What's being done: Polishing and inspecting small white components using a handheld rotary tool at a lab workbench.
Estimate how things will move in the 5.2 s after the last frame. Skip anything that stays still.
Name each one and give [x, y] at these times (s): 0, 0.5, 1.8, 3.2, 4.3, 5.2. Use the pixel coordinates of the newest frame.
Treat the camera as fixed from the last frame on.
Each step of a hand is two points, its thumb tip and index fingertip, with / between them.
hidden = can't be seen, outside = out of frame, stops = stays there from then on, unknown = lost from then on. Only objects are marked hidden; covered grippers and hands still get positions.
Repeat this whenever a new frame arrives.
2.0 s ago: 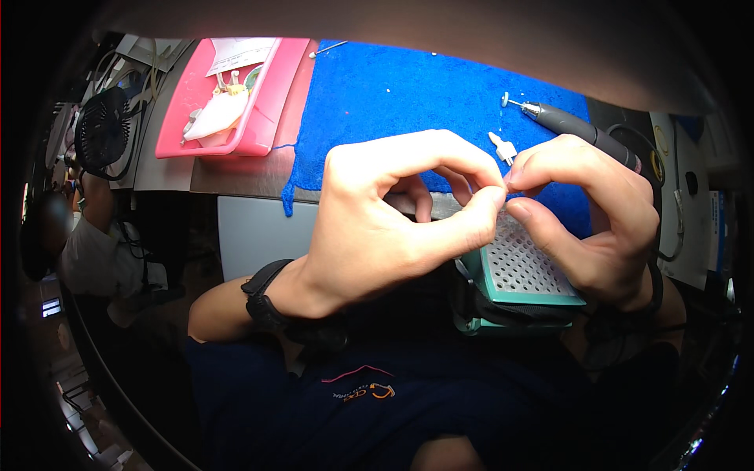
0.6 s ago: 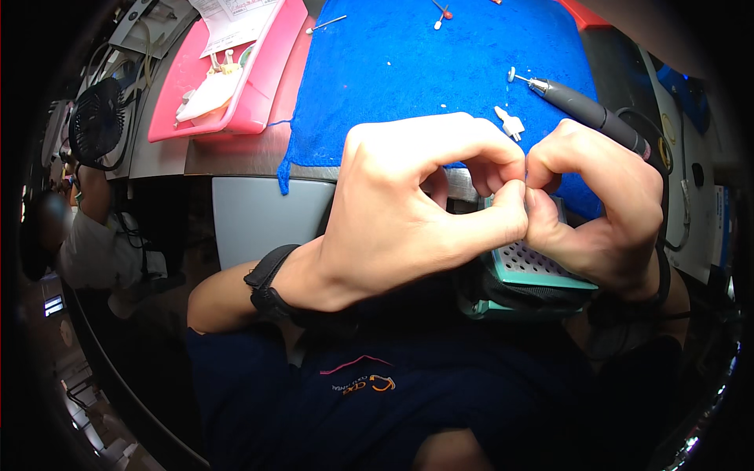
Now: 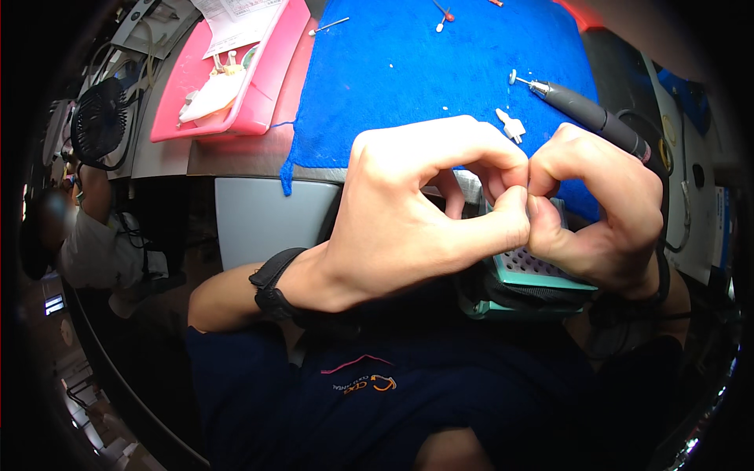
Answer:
small ivory dental crown: [501, 114] [501, 114] [501, 114] [501, 114] [524, 117] [555, 118]
white dental die with metal pins: [514, 127] [514, 127] [514, 127] [514, 127] [527, 133] [553, 143]
left hand: [505, 201]/[515, 175] [518, 200]/[518, 184] [510, 174]/[518, 154] [504, 173]/[516, 155] [485, 117]/[500, 105] [520, 148]/[514, 81]
right hand: [544, 194]/[546, 182] [543, 195]/[545, 181] [559, 162]/[549, 145] [578, 136]/[549, 137] [540, 146]/[525, 113] [555, 161]/[547, 95]

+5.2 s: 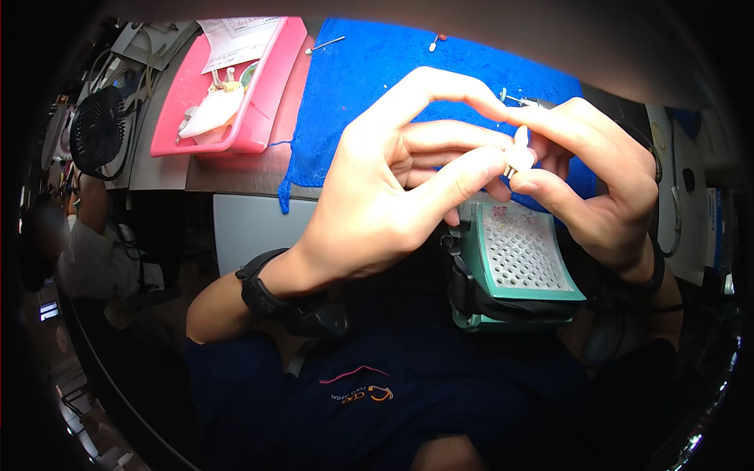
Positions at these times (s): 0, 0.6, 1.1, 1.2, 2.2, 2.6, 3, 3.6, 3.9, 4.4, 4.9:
small ivory dental crown: [521, 134] [526, 138] [494, 134] [497, 141] [471, 145] [468, 145] [456, 140] [464, 142] [462, 146] [469, 149] [468, 152]
white dental die with metal pins: [520, 158] [529, 162] [497, 151] [502, 158] [470, 161] [469, 161] [456, 158] [461, 160] [459, 162] [468, 164] [469, 167]
left hand: [487, 164]/[484, 102] [508, 183]/[499, 102] [477, 192]/[484, 115] [478, 191]/[481, 117] [453, 184]/[455, 121] [447, 191]/[452, 124] [444, 179]/[443, 116] [449, 183]/[443, 124] [446, 181]/[442, 131] [459, 187]/[452, 131] [461, 193]/[454, 131]
right hand: [525, 174]/[514, 113] [528, 191]/[521, 113] unknown

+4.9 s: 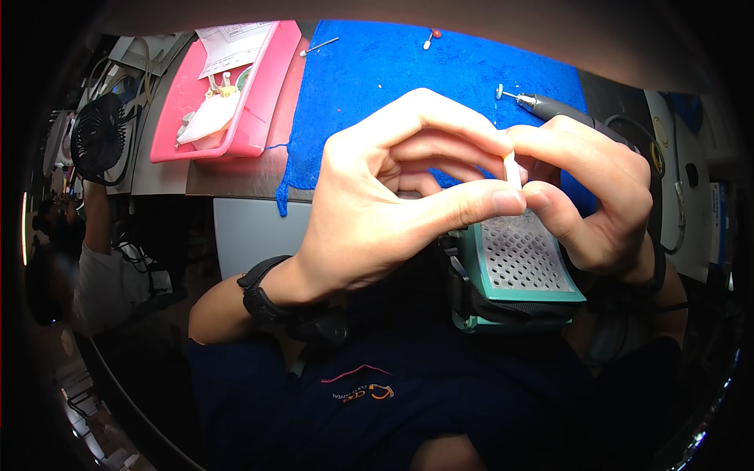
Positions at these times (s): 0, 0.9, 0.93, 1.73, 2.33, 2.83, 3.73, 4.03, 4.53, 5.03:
small ivory dental crown: [509, 157] [491, 147] [490, 146] [503, 147] [525, 164] [520, 168] stops
white dental die with metal pins: [514, 174] [509, 151] [510, 150] [527, 151] [541, 151] stops
black rotary handpiece with blue polishing wheel: [554, 111] [554, 111] [554, 111] [575, 135] [594, 159] [577, 173] [569, 184] stops
left hand: [503, 204]/[494, 132] [484, 159]/[478, 123] [484, 158]/[479, 123] [490, 157]/[493, 123] [518, 174]/[512, 140] [509, 177]/[504, 143] [501, 181]/[502, 156] stops
right hand: [523, 194]/[508, 134] [529, 157]/[523, 132] [532, 155]/[526, 133] [561, 98]/[569, 79] [553, 179]/[579, 135] [535, 183]/[567, 151] [540, 187]/[567, 159] [542, 188]/[569, 164] [544, 186]/[569, 173] [544, 184]/[569, 171]

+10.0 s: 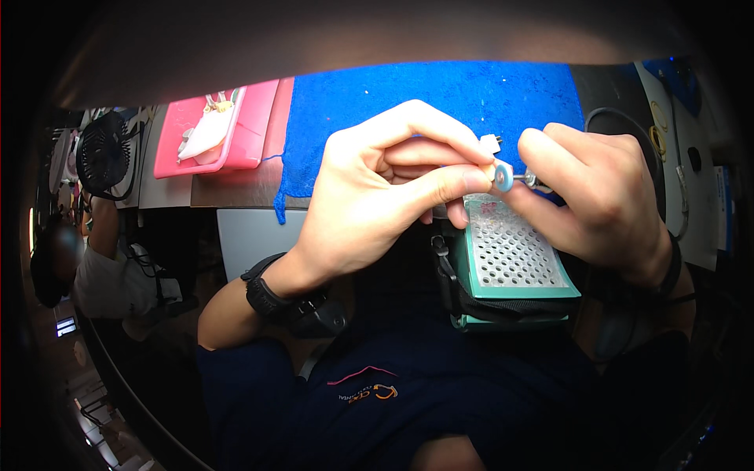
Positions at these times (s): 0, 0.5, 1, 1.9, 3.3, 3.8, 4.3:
small ivory dental crown: [490, 172] [494, 173] [494, 173] [493, 174] [496, 178] [494, 178] [475, 145]
black rotary handpiece with blue polishing wheel: [545, 184] [549, 181] [549, 183] hidden [550, 193] [549, 193] [565, 152]
left hand: [477, 179]/[479, 154] [477, 179]/[481, 157] [481, 181]/[482, 156] [478, 178]/[481, 156] [481, 184]/[482, 163] [479, 184]/[483, 161] [466, 152]/[463, 120]

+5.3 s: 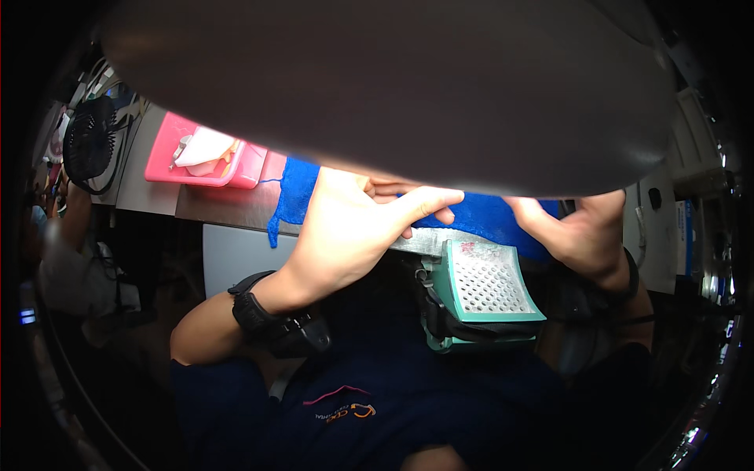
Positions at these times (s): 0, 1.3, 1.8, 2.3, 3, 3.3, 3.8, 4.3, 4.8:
left hand: [452, 192]/[459, 174] [457, 210]/[463, 190] [454, 205]/[461, 187] [448, 197]/[451, 175] [455, 205]/[465, 186] [451, 208]/[462, 185] [450, 208]/[461, 186] [447, 199]/[450, 177] [445, 197]/[450, 168]
right hand: [511, 183]/[510, 165] [477, 243]/[477, 196] [473, 239]/[479, 197] [470, 226]/[472, 190] [498, 197]/[466, 218] [503, 191]/[466, 211] [491, 201]/[466, 211] [491, 197]/[462, 207] [488, 201]/[459, 223]

